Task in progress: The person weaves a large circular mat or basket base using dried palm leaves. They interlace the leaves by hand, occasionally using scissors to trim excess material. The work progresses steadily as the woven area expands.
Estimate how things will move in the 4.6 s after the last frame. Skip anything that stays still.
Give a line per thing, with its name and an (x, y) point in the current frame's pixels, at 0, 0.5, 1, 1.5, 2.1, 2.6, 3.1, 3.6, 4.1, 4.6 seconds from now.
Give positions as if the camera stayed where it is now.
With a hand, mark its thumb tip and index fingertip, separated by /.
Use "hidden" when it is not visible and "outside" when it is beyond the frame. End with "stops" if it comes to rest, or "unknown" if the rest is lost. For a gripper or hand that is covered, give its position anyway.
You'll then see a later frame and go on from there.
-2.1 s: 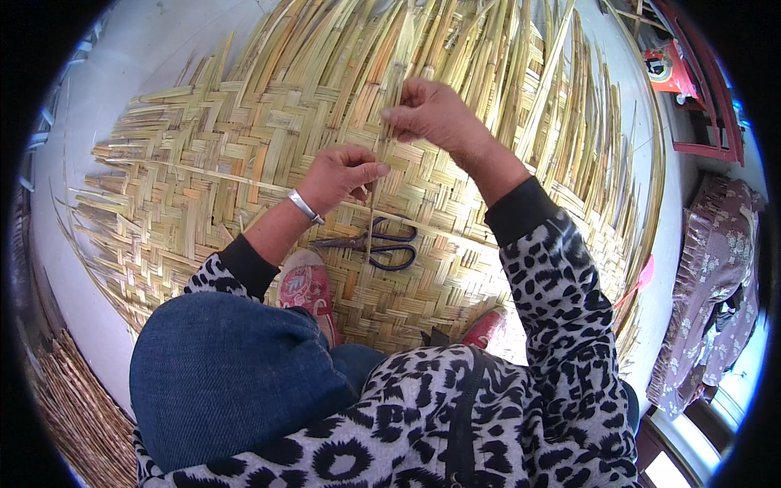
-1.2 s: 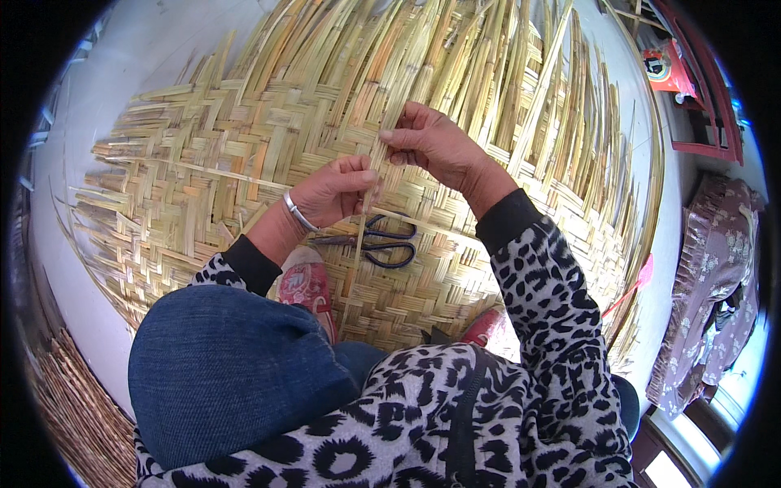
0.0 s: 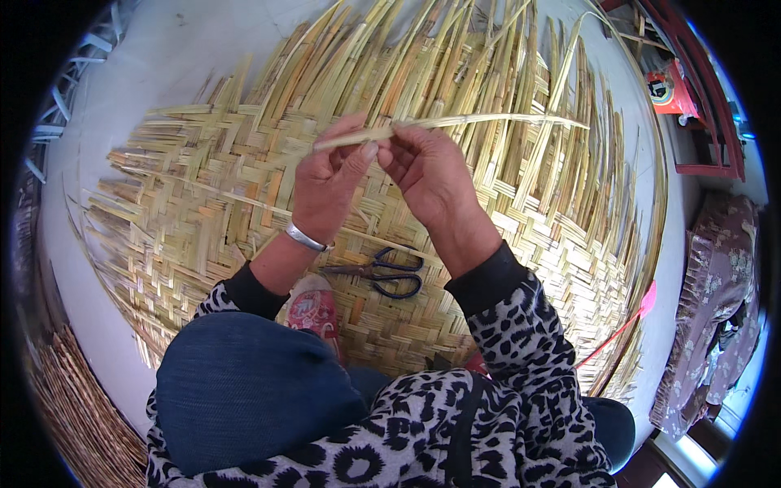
tapered dried palm leaf strip: (386, 132) (369, 157) (357, 135) (348, 144) (345, 177) (352, 187) (386, 191) (418, 21) hidden hidden
left hand: (370, 146)/(369, 128) (368, 167)/(372, 148) (335, 138)/(344, 129) (329, 143)/(337, 136) (304, 150)/(319, 148) (271, 143)/(285, 142) (228, 139)/(238, 139) (305, 126)/(322, 140) (425, 84)/(460, 141) unknown
right hand: (403, 124)/(401, 125) (396, 143)/(396, 146) (377, 163)/(384, 164) (357, 151)/(367, 161) (355, 189)/(369, 192) (372, 202)/(385, 212) (420, 202)/(431, 217) (438, 40)/(447, 44) unknown

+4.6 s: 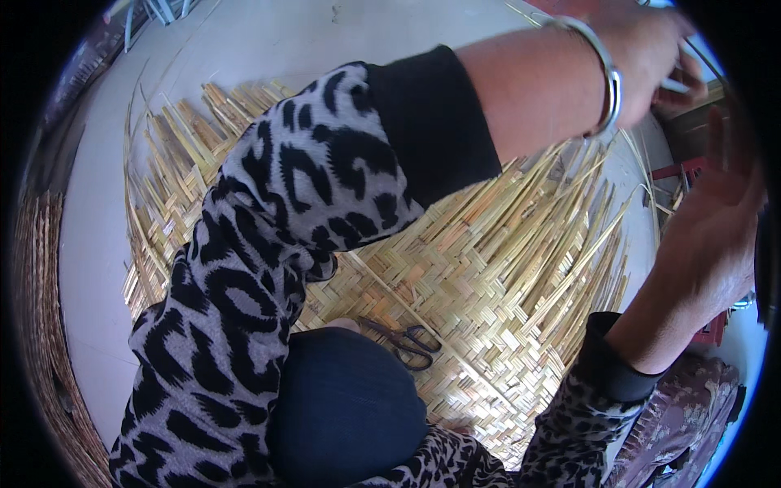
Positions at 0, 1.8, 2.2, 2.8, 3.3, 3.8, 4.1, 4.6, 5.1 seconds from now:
tapered dried palm leaf strip: hidden (549, 189) (599, 252) (534, 240) (513, 225) (512, 239) (506, 241) (495, 239) (475, 249)

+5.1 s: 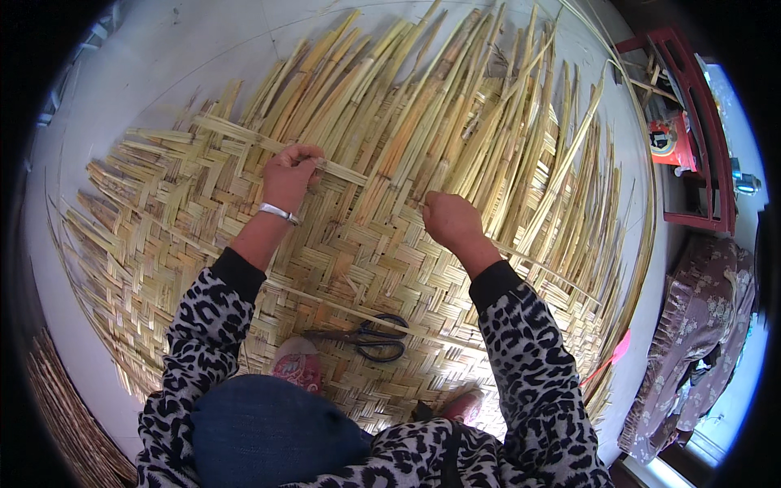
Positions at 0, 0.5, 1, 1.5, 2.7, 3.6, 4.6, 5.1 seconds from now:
tapered dried palm leaf strip: (412, 200) (330, 162) (371, 146) (378, 152) (350, 157) (303, 137) (317, 139) (329, 138)
left hand: (315, 153)/(319, 147) (299, 144)/(306, 138) (362, 123)/(352, 116) (361, 121)/(351, 115) (305, 125)/(310, 117) (267, 112)/(276, 110) (272, 113)/(264, 104) (285, 87)/(299, 92)
right hand: (428, 207)/(434, 210) (346, 172)/(356, 165) (362, 155)/(377, 167) (367, 161)/(379, 175) (354, 161)/(359, 153) (295, 143)/(313, 147) (307, 145)/(321, 154) (312, 141)/(325, 153)

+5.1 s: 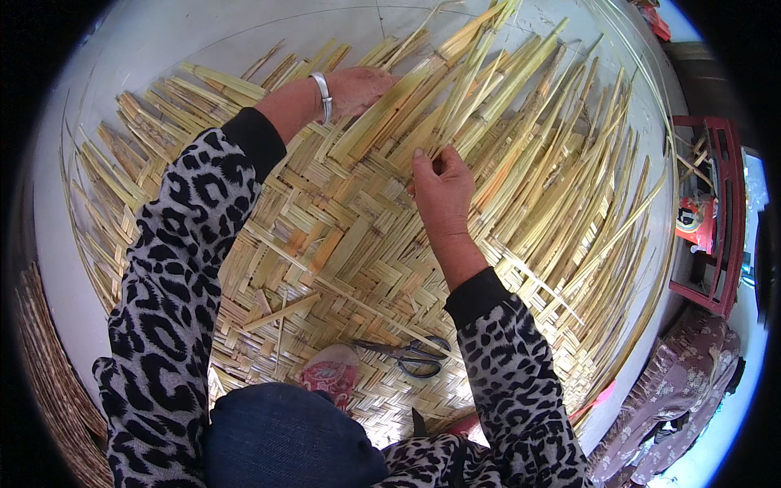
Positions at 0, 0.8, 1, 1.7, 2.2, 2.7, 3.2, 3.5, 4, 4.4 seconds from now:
tapered dried palm leaf strip: (434, 154) (442, 158) (426, 143) (413, 139) (409, 146) (387, 148) (333, 107) (348, 107) (351, 113) (335, 118)
left hand: (399, 80)/(404, 88) (423, 64)/(433, 83) (421, 69)/(429, 85) (413, 75)/(409, 73) (382, 66)/(380, 67) (298, 92)/(297, 98) (297, 55)/(313, 65) (358, 67)/(340, 86) (350, 91)/(333, 91) (337, 76)/(342, 81)
right hand: (416, 151)/(424, 167) (428, 147)/(426, 159) (414, 144)/(418, 149) (404, 147)/(409, 142) (409, 150)/(411, 145) (401, 153)/(407, 148) (329, 112)/(340, 115) (344, 105)/(350, 107) (349, 104)/(354, 111) (341, 112)/(341, 109)

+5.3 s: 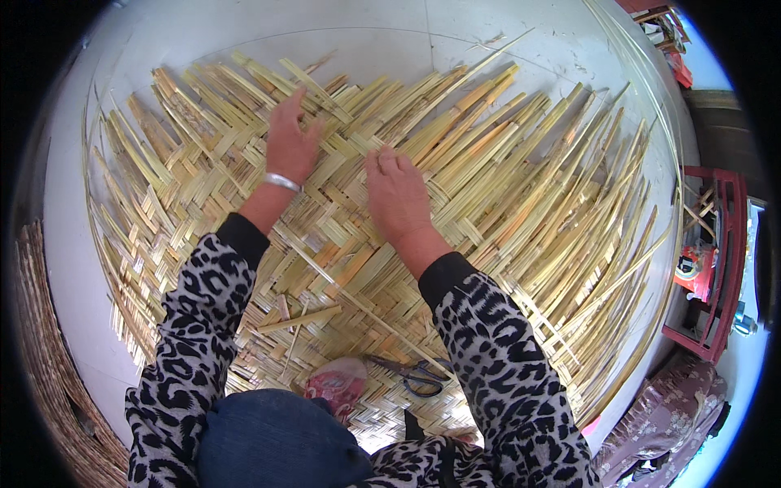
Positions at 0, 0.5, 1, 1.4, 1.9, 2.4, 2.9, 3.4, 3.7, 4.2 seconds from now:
tapered dried palm leaf strip: (432, 216) (461, 242) (515, 282) (523, 294) (536, 273) (534, 253) (505, 243) (517, 267) (548, 284) (552, 288)
left hand: (325, 121)/(307, 91) (396, 195)/(408, 158) (411, 204)/(428, 181) (481, 258)/(492, 245) (527, 283)/(520, 272) (536, 258)/(525, 258) (512, 237)/(506, 241) (530, 251)/(527, 258) (546, 283)/(541, 287) (548, 292)/(539, 290)
right hand: (379, 181)/(376, 153) (430, 276)/(438, 251) (544, 311)/(541, 307) (554, 324)/(548, 321) (583, 318)/(570, 312) (562, 280)/(558, 276) (569, 274)/(570, 269) (593, 288)/(575, 279) (588, 282)/(575, 277) (580, 289)/(572, 284)

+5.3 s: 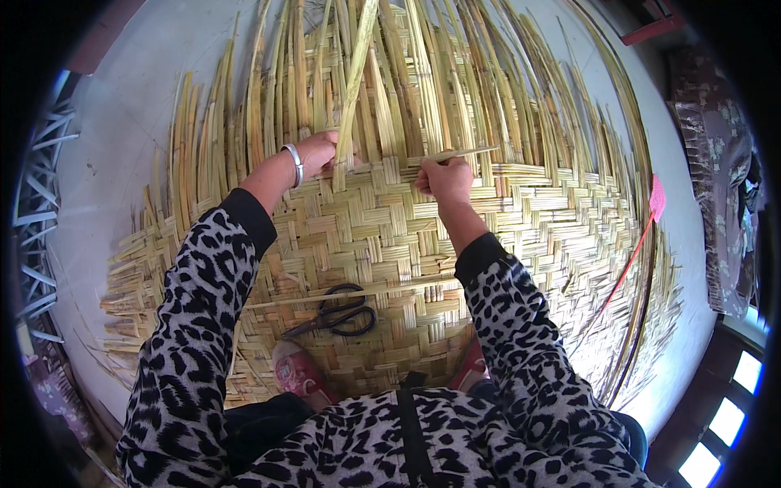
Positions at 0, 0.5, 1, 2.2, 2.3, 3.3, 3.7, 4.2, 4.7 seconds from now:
tapered dried palm leaf strip: (384, 166) (415, 162) (450, 147) (443, 157) (443, 157) hidden hidden hidden hidden
long thin palm leaf strip: (356, 293) (356, 293) (356, 293) (356, 293) (356, 293) (350, 276) (316, 243) (264, 190) (256, 227)
left hand: (356, 147)/(358, 153) (371, 114)/(363, 99) (449, 154)/(436, 157) (435, 155)/(441, 153) (434, 155)/(440, 153) (432, 291)/(432, 284) (420, 241)/(412, 231) (116, 335)/(114, 330) (148, 347)/(151, 345)
right hand: (424, 160)/(427, 168) (485, 148)/(474, 153) (481, 109)/(470, 123) (475, 154)/(472, 149) (476, 154)/(473, 150) (524, 296)/(520, 276) (487, 245)/(492, 241) (425, 221)/(433, 216) (454, 130)/(458, 128)

